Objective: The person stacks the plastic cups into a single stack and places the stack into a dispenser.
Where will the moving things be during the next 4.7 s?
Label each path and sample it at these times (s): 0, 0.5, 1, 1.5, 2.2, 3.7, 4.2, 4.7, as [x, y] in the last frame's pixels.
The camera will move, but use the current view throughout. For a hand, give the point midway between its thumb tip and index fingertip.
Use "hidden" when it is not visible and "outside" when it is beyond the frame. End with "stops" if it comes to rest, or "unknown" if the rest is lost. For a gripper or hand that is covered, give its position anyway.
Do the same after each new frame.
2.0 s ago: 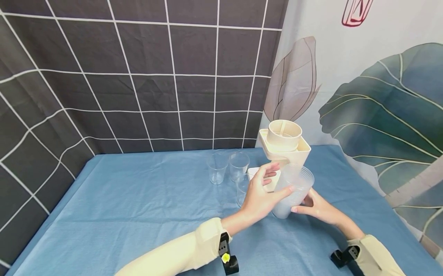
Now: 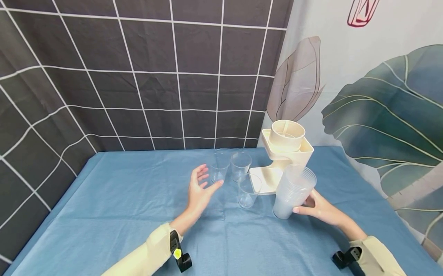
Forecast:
clear plastic cup: [219, 167] [219, 167] [219, 167] [220, 168] [220, 167] [214, 172] [221, 172] [231, 173]
left hand: [216, 173] [214, 168] [217, 167] [220, 166] [221, 166] [216, 171] [224, 170] [233, 170]

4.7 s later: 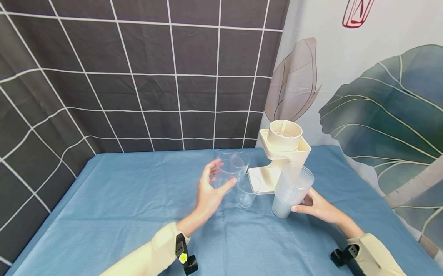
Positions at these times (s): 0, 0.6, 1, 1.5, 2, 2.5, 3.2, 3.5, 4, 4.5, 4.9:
clear plastic cup: [229, 172] [239, 173] [246, 173] [254, 170] [263, 166] [269, 164] [276, 161] [280, 159] [286, 160] [292, 162] [295, 166]
left hand: [231, 170] [243, 169] [249, 168] [259, 166] [266, 162] [270, 159] [276, 155] [279, 153] [287, 156] [292, 159] [294, 160]

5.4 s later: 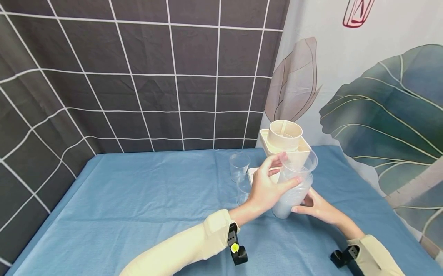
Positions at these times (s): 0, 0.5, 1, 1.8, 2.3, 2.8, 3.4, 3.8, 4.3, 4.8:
clear plastic cup: [297, 172] [298, 176] [297, 179] [296, 185] [296, 186] [295, 187] [294, 188] hidden hidden hidden
left hand: [297, 166] [298, 169] [298, 172] [299, 174] [298, 173] [298, 173] [295, 174] [293, 174] [293, 175] [281, 175]

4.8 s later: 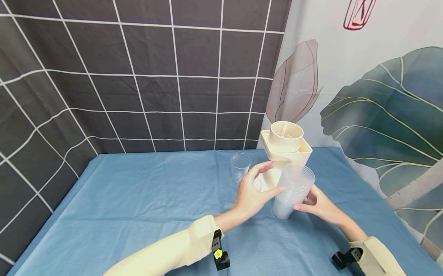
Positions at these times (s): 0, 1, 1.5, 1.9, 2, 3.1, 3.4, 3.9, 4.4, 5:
clear plastic cup: [246, 190] [246, 190] [246, 190] [248, 191] [249, 191] [250, 189] [252, 188] [254, 187] [258, 185] [264, 182]
left hand: [281, 175] [257, 179] [252, 183] [252, 187] [253, 188] [251, 186] [253, 185] [254, 181] [258, 179] [266, 178]

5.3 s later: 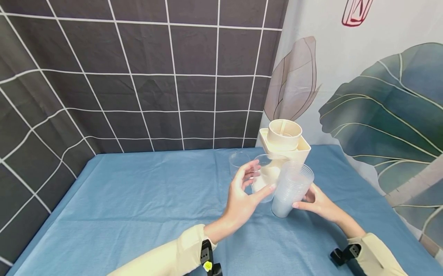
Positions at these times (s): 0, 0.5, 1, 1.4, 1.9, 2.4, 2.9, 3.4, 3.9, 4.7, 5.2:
clear plastic cup: [267, 178] [275, 172] [281, 166] [285, 160] [288, 157] [291, 157] [293, 162] [297, 172] [296, 176] [294, 180] [294, 182]
left hand: [270, 173] [276, 168] [281, 160] [284, 155] [287, 152] [291, 154] [293, 156] [297, 165] [297, 168] stops

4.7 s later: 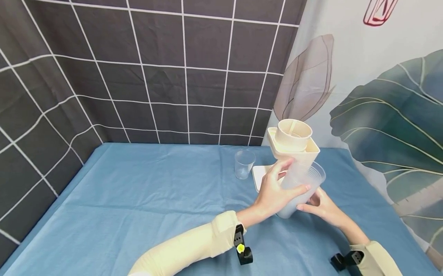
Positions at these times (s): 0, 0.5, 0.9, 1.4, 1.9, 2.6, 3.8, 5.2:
left hand: [306, 173] [305, 171] [305, 172] [304, 173] [304, 174] [285, 168] [241, 164] [245, 163]

